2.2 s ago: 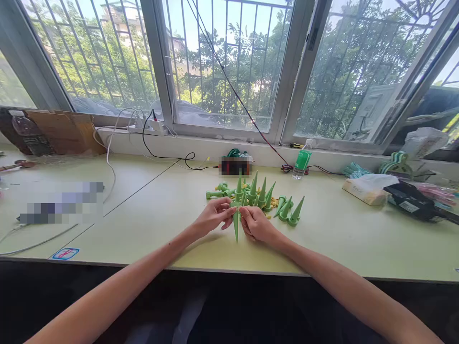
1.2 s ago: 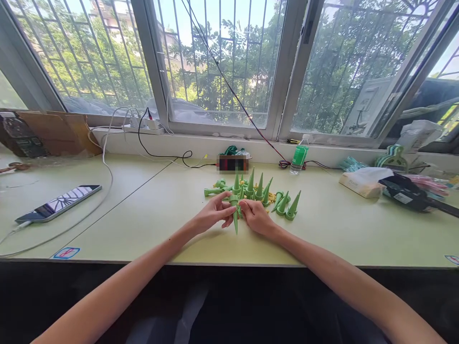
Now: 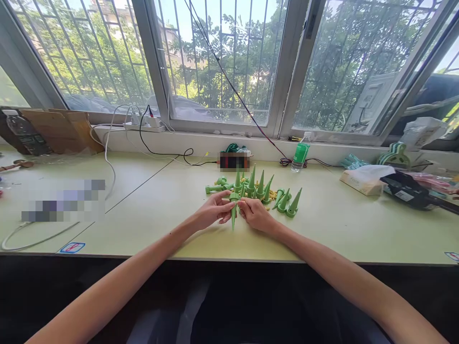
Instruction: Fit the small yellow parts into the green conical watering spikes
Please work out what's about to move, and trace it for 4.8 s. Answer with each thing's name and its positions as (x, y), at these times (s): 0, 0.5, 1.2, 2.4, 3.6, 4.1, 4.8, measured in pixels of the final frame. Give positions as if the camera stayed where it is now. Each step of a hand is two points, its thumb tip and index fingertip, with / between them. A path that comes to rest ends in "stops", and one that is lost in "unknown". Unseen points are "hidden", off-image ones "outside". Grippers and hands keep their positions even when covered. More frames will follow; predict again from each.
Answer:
green conical watering spike: (234, 214) (237, 213) (233, 210) (234, 212) (230, 210) (225, 206) (226, 208)
left hand: (237, 203)/(234, 199) (240, 206)/(237, 199) (237, 198)/(233, 200) (237, 199)/(235, 199) (238, 198)/(238, 199) (235, 203)/(238, 200) (235, 209)/(237, 209)
right hand: (238, 201)/(244, 214) (239, 197)/(246, 213) (236, 202)/(243, 216) (236, 202)/(243, 216) (238, 198)/(249, 215) (236, 206)/(236, 205) (235, 211)/(241, 219)

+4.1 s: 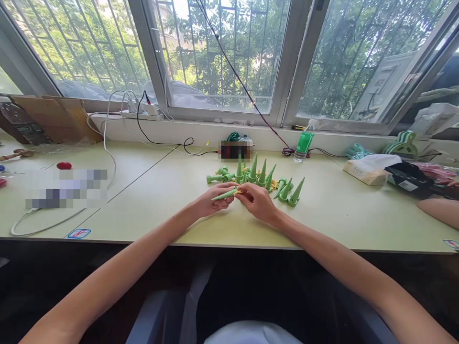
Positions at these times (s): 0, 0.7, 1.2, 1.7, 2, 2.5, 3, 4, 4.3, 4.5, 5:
green conical watering spike: (226, 195) (226, 197) (226, 196) (234, 189) (234, 194) stops
small yellow valve part: (239, 192) (237, 199) (236, 199) (239, 196) (235, 202) (235, 204) (235, 204) (235, 206) (235, 205) (235, 205) hidden
left hand: (236, 192)/(239, 190) (236, 198)/(237, 199) (236, 195)/(235, 200) (232, 178)/(239, 192) (236, 185)/(239, 199) (237, 186)/(239, 200) (237, 186)/(239, 200) (237, 187)/(239, 201) (237, 186)/(239, 201) (238, 186)/(238, 201) (238, 187)/(221, 198)
right hand: (237, 195)/(236, 194) (235, 200)/(242, 208) (235, 201)/(242, 209) (238, 197)/(246, 205) (235, 202)/(242, 210) (235, 204)/(243, 212) (235, 204)/(242, 212) (235, 205)/(243, 213) (235, 205)/(242, 213) (234, 205)/(242, 212) (237, 199)/(244, 207)

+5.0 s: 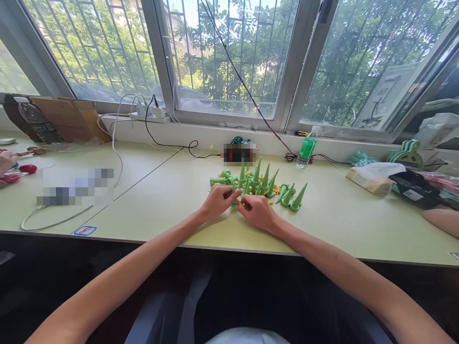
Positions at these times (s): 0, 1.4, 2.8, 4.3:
left hand: (241, 191)/(224, 201) (216, 175)/(221, 175) (244, 199)/(236, 205) (235, 195)/(225, 204)
right hand: (239, 203)/(246, 210) (230, 210)/(243, 220) (239, 207)/(241, 203) (247, 202)/(247, 205)

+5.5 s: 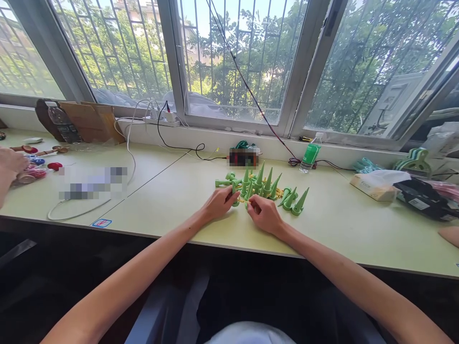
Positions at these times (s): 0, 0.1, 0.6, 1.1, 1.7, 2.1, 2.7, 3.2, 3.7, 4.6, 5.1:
left hand: (239, 193)/(228, 201) (239, 194)/(229, 201) (239, 195)/(228, 202) (240, 197)/(233, 203) (243, 203)/(240, 203) (241, 199)/(235, 207) stops

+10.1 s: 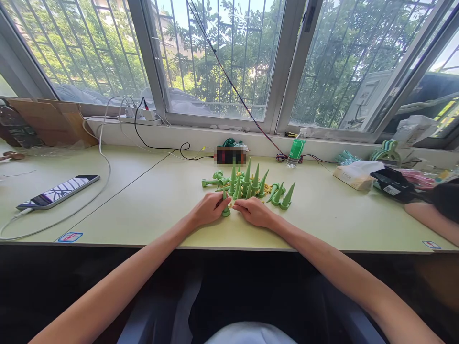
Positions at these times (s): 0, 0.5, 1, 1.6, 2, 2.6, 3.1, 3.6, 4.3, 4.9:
right hand: (233, 207)/(240, 215) (234, 210)/(235, 209) (235, 209)/(237, 212) (236, 209)/(235, 209) (234, 208)/(233, 210) (234, 211)/(232, 205) (234, 208)/(234, 210) stops

